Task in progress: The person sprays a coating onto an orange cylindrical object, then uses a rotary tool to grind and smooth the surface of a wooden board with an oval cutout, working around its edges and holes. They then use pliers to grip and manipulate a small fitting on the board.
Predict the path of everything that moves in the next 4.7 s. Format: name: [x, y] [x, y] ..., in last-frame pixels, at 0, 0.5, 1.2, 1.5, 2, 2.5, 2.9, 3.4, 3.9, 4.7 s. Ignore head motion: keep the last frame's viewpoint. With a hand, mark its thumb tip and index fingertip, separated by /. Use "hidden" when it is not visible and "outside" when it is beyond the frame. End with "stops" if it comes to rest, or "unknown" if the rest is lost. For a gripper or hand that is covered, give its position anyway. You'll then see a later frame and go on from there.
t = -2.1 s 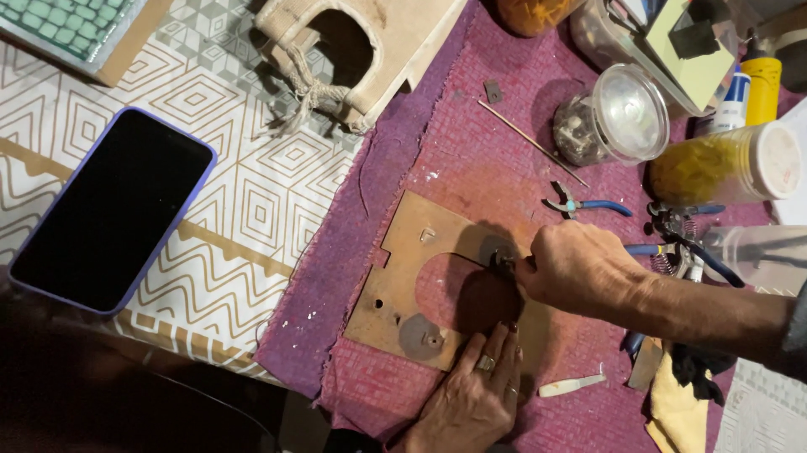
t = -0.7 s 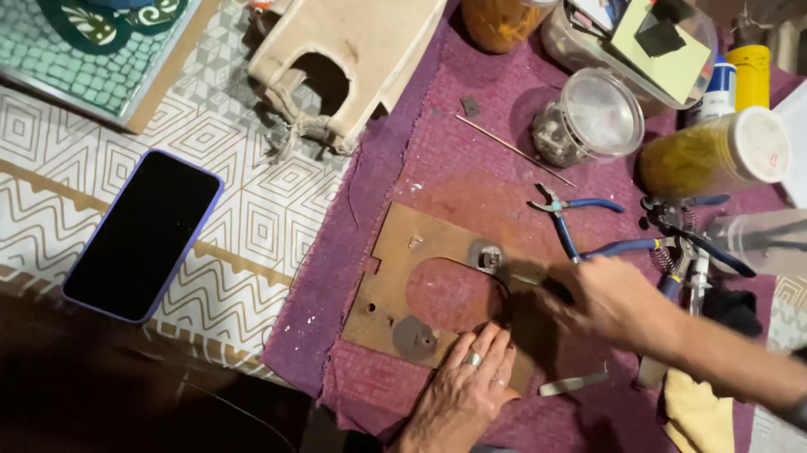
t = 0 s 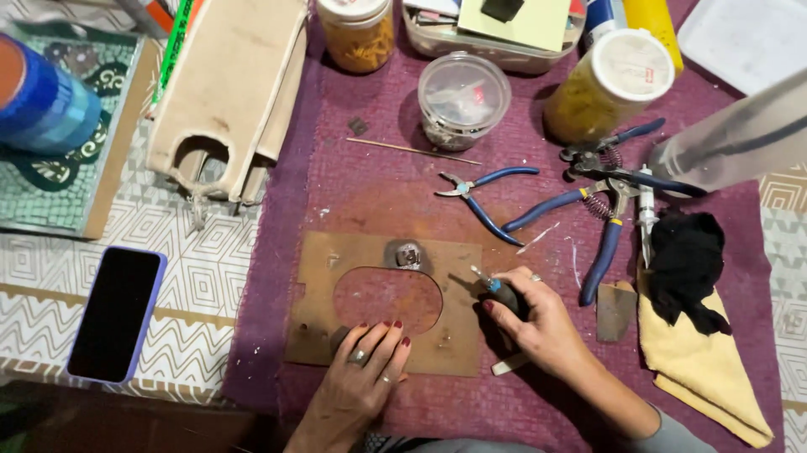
black-handled screwdriver-like tool with blue collar: [501, 294] [493, 305] [499, 312] [462, 327] [457, 328] [484, 321] [483, 321] [474, 340] [473, 344] [506, 286]
left hand: [405, 373]/[406, 342] [443, 339]/[445, 309] [381, 296]/[387, 289] [443, 299]/[449, 290] [443, 303]/[451, 287] [431, 340]/[443, 312] [428, 336]/[441, 306] [441, 344]/[441, 336] [438, 347]/[440, 324] [396, 369]/[398, 325]
right hand: [490, 309]/[485, 285] [492, 321]/[482, 289] [491, 323]/[477, 304] [455, 337]/[448, 314] [453, 340]/[446, 319] [479, 334]/[470, 307] [476, 335]/[467, 306] [483, 345]/[466, 316] [467, 356]/[467, 328] [500, 292]/[505, 274]

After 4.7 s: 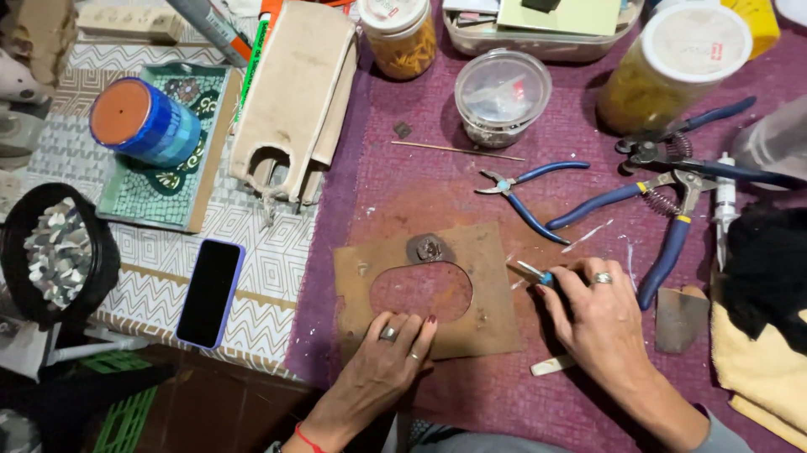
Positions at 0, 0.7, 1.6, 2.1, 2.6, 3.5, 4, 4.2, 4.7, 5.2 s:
wooden board with oval cutout: [422, 293] [381, 264] [406, 280] [413, 283] [417, 287] [420, 292] [406, 282] [399, 279] [377, 270] [380, 272]
black-handled screwdriver-like tool with blue collar: [552, 282] [552, 282] [557, 280] [557, 281] [557, 284] [556, 283] [557, 282] [553, 283] [552, 292] [538, 296]
left hand: [429, 357]/[431, 315] [348, 318]/[372, 298] [336, 274]/[382, 259] [335, 272]/[361, 302] [339, 273]/[380, 263] [342, 270]/[383, 265] [346, 281]/[386, 262] [346, 292]/[380, 265] [343, 309]/[368, 272] [365, 323]/[376, 291]
right hand: [545, 289]/[552, 270] [539, 287]/[551, 265] [541, 286]/[553, 262] [540, 287]/[553, 264] [540, 288]/[552, 265] [539, 287]/[552, 264] [539, 287]/[552, 264] [536, 289]/[549, 264] [528, 297]/[533, 277] [528, 304]/[532, 275]

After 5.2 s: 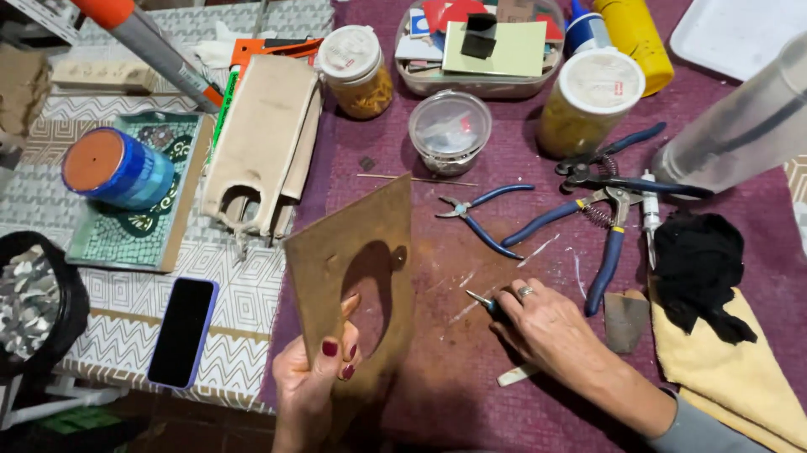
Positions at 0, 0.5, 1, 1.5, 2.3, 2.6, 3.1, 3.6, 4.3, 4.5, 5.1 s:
wooden board with oval cutout: [357, 299] [389, 304] [397, 325] [391, 330] [393, 328] [397, 330] [396, 325] [393, 328] [386, 330] [388, 329] [350, 331]
black-handled screwdriver-like tool with blue collar: [498, 310] [521, 300] [528, 293] [535, 284] stops
small blue-handled pliers: [480, 214] [480, 214] [470, 224] [469, 227] [483, 236] [462, 275] [454, 277] [449, 272] [401, 272] [387, 270] [337, 266]
left hand: [344, 347]/[354, 318] [416, 381]/[385, 318] [439, 383]/[411, 330] [435, 399]/[407, 336] [414, 309]/[379, 275] [416, 313]/[383, 281] [411, 321]/[378, 270] [428, 330]/[397, 288] [393, 316]/[353, 276] [394, 318]/[343, 272] [361, 262]/[361, 256]
right hand: [497, 323]/[498, 295] [530, 309]/[533, 295] [491, 276]/[486, 199] [498, 256]/[488, 205] [491, 256]/[492, 254] [470, 294]/[472, 303] [472, 300]/[467, 277] [470, 294]/[468, 258] [437, 265]/[419, 233] [417, 263]/[387, 224] [364, 274]/[338, 235]

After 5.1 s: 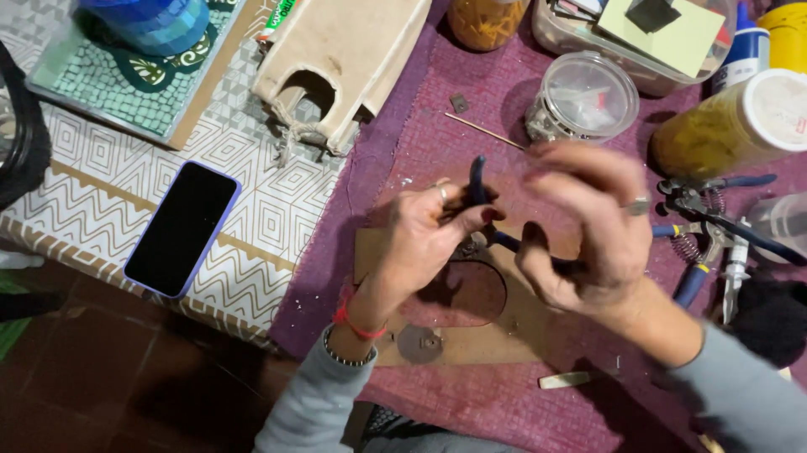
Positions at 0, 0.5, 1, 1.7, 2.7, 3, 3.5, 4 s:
wooden board with oval cutout: [454, 294] [454, 294] [443, 289] [437, 286] [446, 291] [446, 289] [447, 288] [437, 289]
small blue-handled pliers: [487, 218] [515, 232] [514, 242] [497, 238] [490, 235] [473, 230] [522, 250] [613, 267]
left hand: [488, 219]/[490, 211] [490, 220]/[485, 211] [454, 338]/[459, 315] [458, 336]/[460, 319] [464, 334]/[468, 327] [465, 338]/[464, 334] [465, 346]/[464, 322] [471, 360]/[455, 317]
right hand: [519, 241]/[523, 184] [541, 250]/[530, 153] [556, 246]/[584, 190] [526, 238]/[565, 199] [513, 224]/[569, 216] [485, 213]/[548, 216] [571, 241]/[610, 225] [719, 265]/[728, 230]

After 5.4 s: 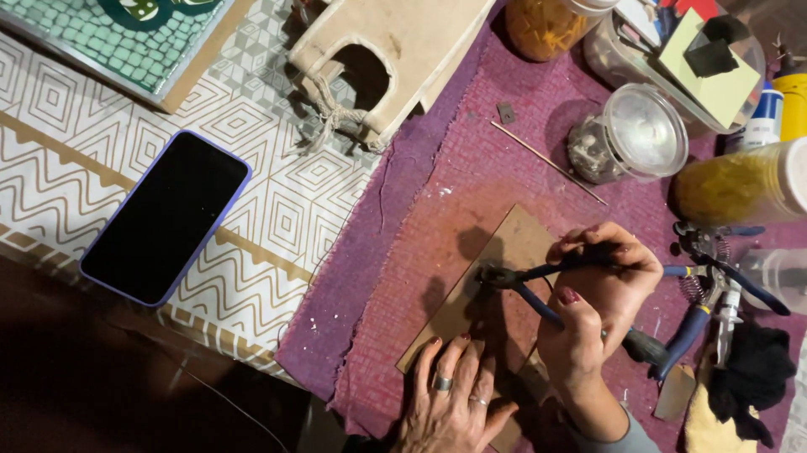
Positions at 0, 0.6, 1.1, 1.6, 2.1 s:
right hand: [573, 297]/[616, 254] [556, 284]/[609, 270] [550, 277]/[598, 255] [559, 295]/[602, 293] [559, 304]/[604, 261]

